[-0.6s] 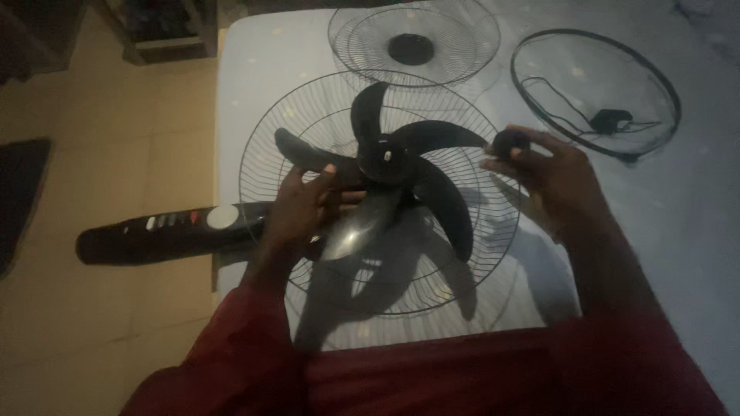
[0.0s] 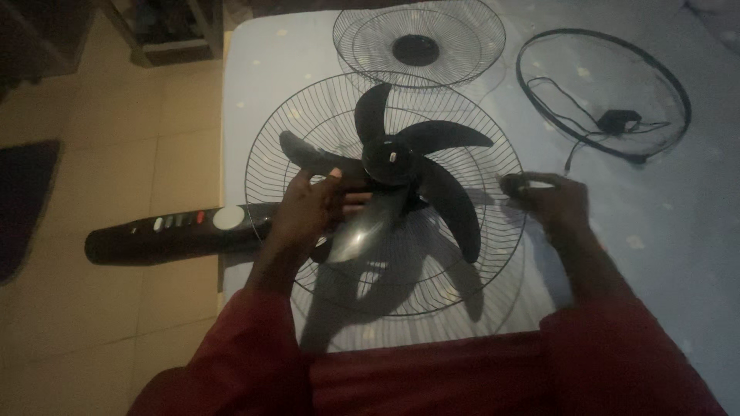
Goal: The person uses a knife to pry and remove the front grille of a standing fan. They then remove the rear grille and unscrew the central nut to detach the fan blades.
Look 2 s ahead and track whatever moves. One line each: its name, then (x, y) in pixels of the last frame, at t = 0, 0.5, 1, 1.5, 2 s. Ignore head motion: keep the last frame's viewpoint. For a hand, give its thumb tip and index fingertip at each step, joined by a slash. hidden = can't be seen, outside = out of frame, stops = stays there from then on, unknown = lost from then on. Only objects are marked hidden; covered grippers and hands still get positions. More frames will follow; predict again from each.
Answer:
round black blade nut: (513, 185) (499, 199) hidden hidden hidden
left hand: (333, 171)/(336, 177) (334, 167)/(336, 172) (334, 167)/(338, 166) (331, 162)/(336, 163) (325, 156)/(336, 163)
right hand: (513, 199)/(520, 185) (543, 174)/(552, 179) (429, 158)/(421, 161) (420, 150)/(426, 155) (425, 139)/(428, 144)

